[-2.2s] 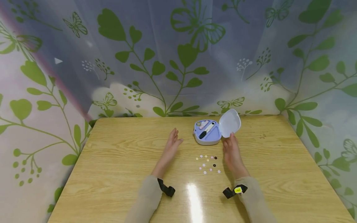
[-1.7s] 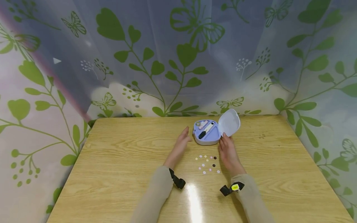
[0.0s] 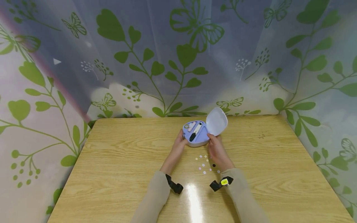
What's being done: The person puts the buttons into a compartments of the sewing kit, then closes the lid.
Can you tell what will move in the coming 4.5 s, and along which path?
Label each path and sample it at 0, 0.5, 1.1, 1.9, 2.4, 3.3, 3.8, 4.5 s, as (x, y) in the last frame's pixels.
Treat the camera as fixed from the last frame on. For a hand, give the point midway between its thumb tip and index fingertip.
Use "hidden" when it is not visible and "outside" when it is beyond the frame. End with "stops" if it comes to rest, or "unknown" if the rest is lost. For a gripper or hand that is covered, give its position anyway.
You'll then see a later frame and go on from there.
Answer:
lavender sewing kit with hinged lid: (200, 131) (193, 133) (187, 135) (179, 141) (177, 145) (175, 152) (175, 156) (178, 160)
left hand: (185, 134) (179, 136) (175, 141) (172, 152) (170, 155) (152, 147) (156, 146) (169, 158)
right hand: (208, 131) (201, 130) (193, 134) (188, 139) (187, 142) (185, 147) (185, 149) (188, 152)

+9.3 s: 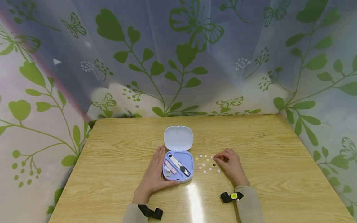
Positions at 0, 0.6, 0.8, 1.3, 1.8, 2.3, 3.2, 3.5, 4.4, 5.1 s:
small black button: (215, 157) (214, 156) (214, 155) (210, 154) (201, 151) (190, 153) (181, 156) (179, 156) stops
right hand: (213, 156) (212, 156) (212, 155) (209, 152) (200, 150) (190, 152) (181, 155) (179, 154) (178, 152) (181, 150)

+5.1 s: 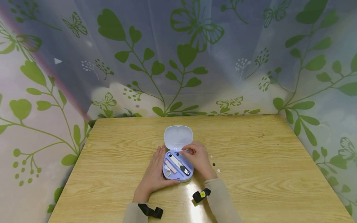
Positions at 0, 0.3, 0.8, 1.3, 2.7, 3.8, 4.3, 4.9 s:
small pink button: hidden hidden hidden hidden (210, 156) (210, 157) (209, 155) (204, 149)
right hand: (181, 149) (186, 148) (197, 146) (204, 149) (209, 154) (209, 154) (208, 153) (203, 149)

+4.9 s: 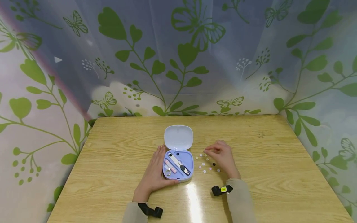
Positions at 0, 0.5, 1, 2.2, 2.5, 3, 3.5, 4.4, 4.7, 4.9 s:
small pink button: (204, 149) (195, 151) (187, 156) (184, 155) stops
right hand: (204, 149) (195, 149) (187, 154) (184, 154) (183, 153) (181, 153) (188, 149) (205, 150) (204, 152) (204, 153)

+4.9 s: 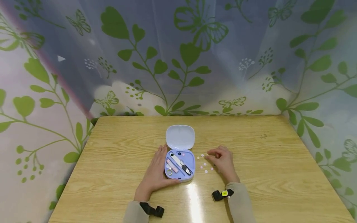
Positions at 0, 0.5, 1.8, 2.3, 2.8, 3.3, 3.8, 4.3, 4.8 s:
small pale yellow button: (206, 155) (206, 155) (203, 152) (196, 151) (189, 153) (185, 156) (186, 157) (184, 156) (183, 156)
right hand: (205, 153) (205, 154) (203, 151) (196, 150) (188, 152) (185, 155) (186, 156) (184, 155) (182, 154)

